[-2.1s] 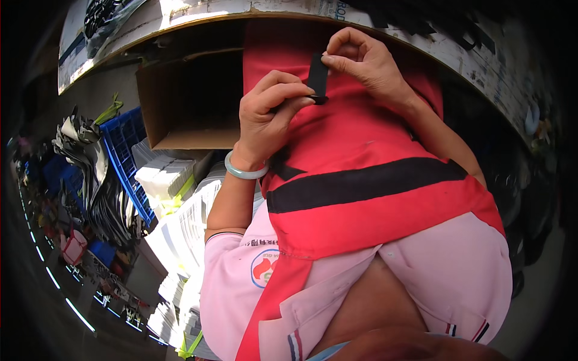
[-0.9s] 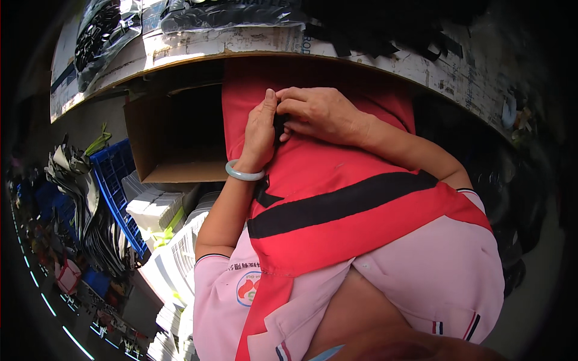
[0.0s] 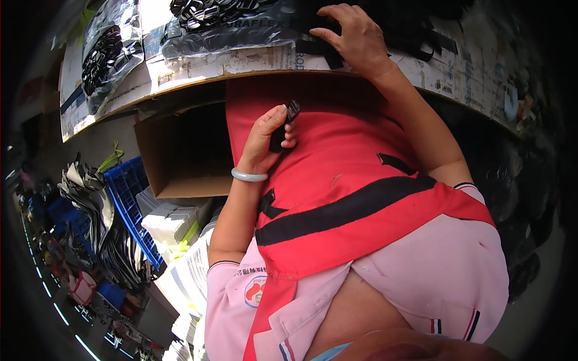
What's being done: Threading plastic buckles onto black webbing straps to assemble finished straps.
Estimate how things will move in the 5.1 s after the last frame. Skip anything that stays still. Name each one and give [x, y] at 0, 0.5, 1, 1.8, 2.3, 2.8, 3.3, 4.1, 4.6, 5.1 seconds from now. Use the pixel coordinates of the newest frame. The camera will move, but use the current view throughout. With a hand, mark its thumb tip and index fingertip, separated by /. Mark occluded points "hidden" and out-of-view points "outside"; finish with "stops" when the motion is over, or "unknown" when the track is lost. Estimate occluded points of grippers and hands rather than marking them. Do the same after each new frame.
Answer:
black plastic buckle: [293, 109] [288, 93] [290, 93] [289, 96] [295, 101] [303, 124] [239, 151] hidden hidden hidden
black webbing strap: hidden [335, 107] [330, 117] [307, 113] [305, 118] [304, 129] [236, 137] hidden hidden hidden
black plastic buckle: hidden hidden hidden hidden hidden hidden hidden [274, 112] [279, 108] [286, 99]
handful of black buckles: [277, 139] [279, 130] hidden hidden hidden hidden hidden [271, 150] [275, 139] [281, 130]
left hand: [283, 109]/[289, 115] [285, 100]/[294, 100] [291, 108]/[289, 95] [287, 102]/[287, 96] [292, 112]/[291, 102] [297, 130]/[301, 122] [228, 151]/[225, 139] [277, 120]/[281, 109] [271, 105]/[282, 108] [280, 100]/[290, 105]
right hand: [314, 21]/[321, 7] [310, 79]/[306, 84] [303, 89]/[299, 100] [308, 104]/[311, 106] [304, 102]/[308, 107] [308, 104]/[308, 105] [290, 115]/[285, 106] [287, 112]/[285, 112] [318, 30]/[314, 12] [329, 15]/[329, 3]

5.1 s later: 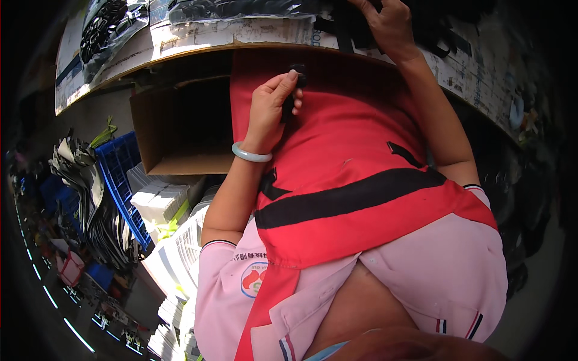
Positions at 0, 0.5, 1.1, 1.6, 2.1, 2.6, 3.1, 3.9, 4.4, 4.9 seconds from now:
black plastic buckle: [297, 74] [304, 64] [303, 63] [304, 71] [302, 68] [309, 86] [313, 106] hidden hidden hidden
black webbing strap: hidden [353, 89] [347, 85] [341, 96] [315, 86] [309, 96] [311, 92] hidden hidden hidden
black plastic buckle: hidden hidden hidden hidden hidden hidden hidden hidden [296, 104] [297, 84]
handful of black buckles: [288, 106] hidden hidden [285, 107] hidden hidden hidden hidden [278, 135] [289, 116]
left hand: [291, 75]/[300, 81] [303, 73]/[305, 69] [304, 76]/[299, 66] [296, 79]/[301, 72] [298, 71]/[299, 65] [301, 93]/[302, 83] [307, 113]/[311, 102] [305, 103]/[307, 78] [288, 100]/[297, 118] [287, 86]/[298, 92]
right hand: outside [331, 55]/[324, 53] [321, 62]/[315, 69] [315, 70]/[305, 70] [318, 79]/[320, 74] [315, 78]/[312, 83] [319, 75]/[317, 77] [303, 114]/[295, 106] [314, 106]/[306, 95] [382, 40]/[381, 31]

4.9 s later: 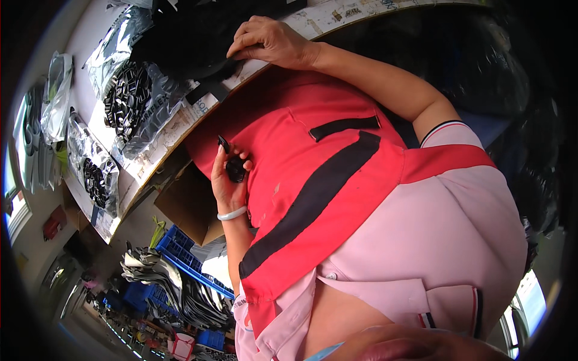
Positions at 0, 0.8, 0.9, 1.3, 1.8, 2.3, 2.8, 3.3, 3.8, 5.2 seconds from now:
black plastic buckle: [223, 143] [247, 131] [245, 127] [237, 105] [229, 114] [220, 120] [224, 119] [238, 137] [247, 150] [249, 167]
black webbing strap: hidden [334, 8] [317, 37] [284, 113] [269, 120] [229, 122] [237, 129] [240, 142] [236, 135] [238, 153]
handful of black buckles: [236, 169] [250, 160] [248, 156] hidden hidden hidden hidden hidden [240, 173] hidden
left hand: [218, 151]/[228, 148] [244, 134]/[252, 134] [243, 129]/[253, 134] [243, 116]/[245, 109] [237, 126]/[234, 117] [218, 127]/[224, 117] [226, 129]/[222, 122] [234, 146]/[230, 139] [240, 156]/[238, 150] [245, 157]/[244, 149]
right hand: [241, 58]/[231, 54] outside [305, 30]/[297, 30] [247, 99]/[254, 109] [229, 109]/[229, 111] [231, 121]/[227, 117] [233, 123]/[231, 107] [237, 128]/[242, 129] [231, 120]/[235, 118] [231, 144]/[227, 141]

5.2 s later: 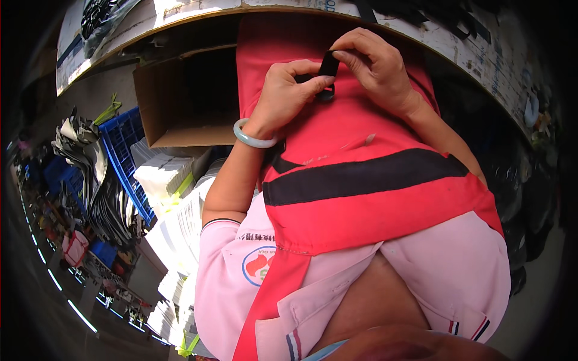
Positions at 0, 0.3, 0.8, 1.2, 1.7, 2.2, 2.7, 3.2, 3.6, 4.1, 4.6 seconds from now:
black plastic buckle: hidden hidden [312, 76] [317, 58] [317, 42] [327, 34] [326, 39] [323, 32] [330, 40] [337, 61] [332, 66]
black webbing strap: hidden hidden hidden hidden outside [360, 68] [354, 68] [337, 58] [340, 62] [333, 81] [330, 82]
left hand: [327, 80]/[328, 72] [216, 81]/[216, 72] [296, 45]/[315, 34] [317, 64]/[319, 58] [315, 47]/[322, 46] [327, 47]/[326, 40] [318, 45]/[323, 40] [318, 39]/[317, 31] [320, 52]/[325, 39] [321, 66]/[331, 59] [319, 74]/[326, 64]
right hand: [337, 57]/[337, 51] [319, 56]/[312, 42] [315, 66]/[310, 65] [339, 56]/[337, 53] outside [344, 40]/[341, 49] [342, 36]/[334, 36] [344, 48]/[345, 52] [342, 40]/[342, 50] [345, 55]/[343, 58] [336, 55]/[334, 58]

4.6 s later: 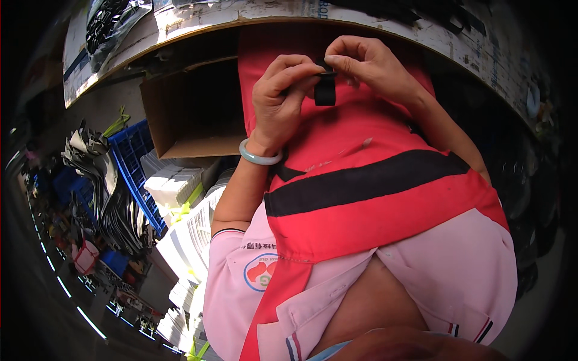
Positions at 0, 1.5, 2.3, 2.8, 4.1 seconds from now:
left hand: [314, 82]/[320, 72] [191, 115]/[189, 106] [299, 68]/[301, 62] [303, 61]/[304, 56] outside/[353, 10]
right hand: [329, 61]/[328, 65] [335, 23]/[338, 11] [329, 6]/[334, 2] outside outside

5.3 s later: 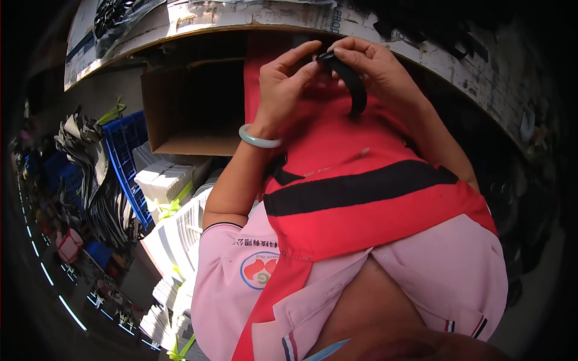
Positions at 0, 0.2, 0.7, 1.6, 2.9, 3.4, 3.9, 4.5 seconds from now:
black plastic buckle: [325, 58] [322, 55] [327, 56] [334, 75] [309, 97] hidden hidden hidden
black webbing strap: [352, 83] [349, 90] [339, 73] [331, 82] [309, 78] [290, 80] [319, 83] [322, 81]
spare black webbing strap: hidden hidden hidden [309, 50] [234, 88] hidden hidden hidden
left hand: [316, 64]/[319, 48] [313, 59]/[323, 58] [323, 61]/[326, 55] [320, 83]/[326, 72] [254, 103]/[256, 92] [298, 93]/[278, 46] outside outside
right hand: [342, 49]/[328, 51] [333, 62]/[328, 57] [341, 61]/[338, 53] [340, 65]/[333, 69] [314, 61]/[313, 55] [295, 75]/[289, 74] [321, 84]/[317, 88] [326, 74]/[323, 79]

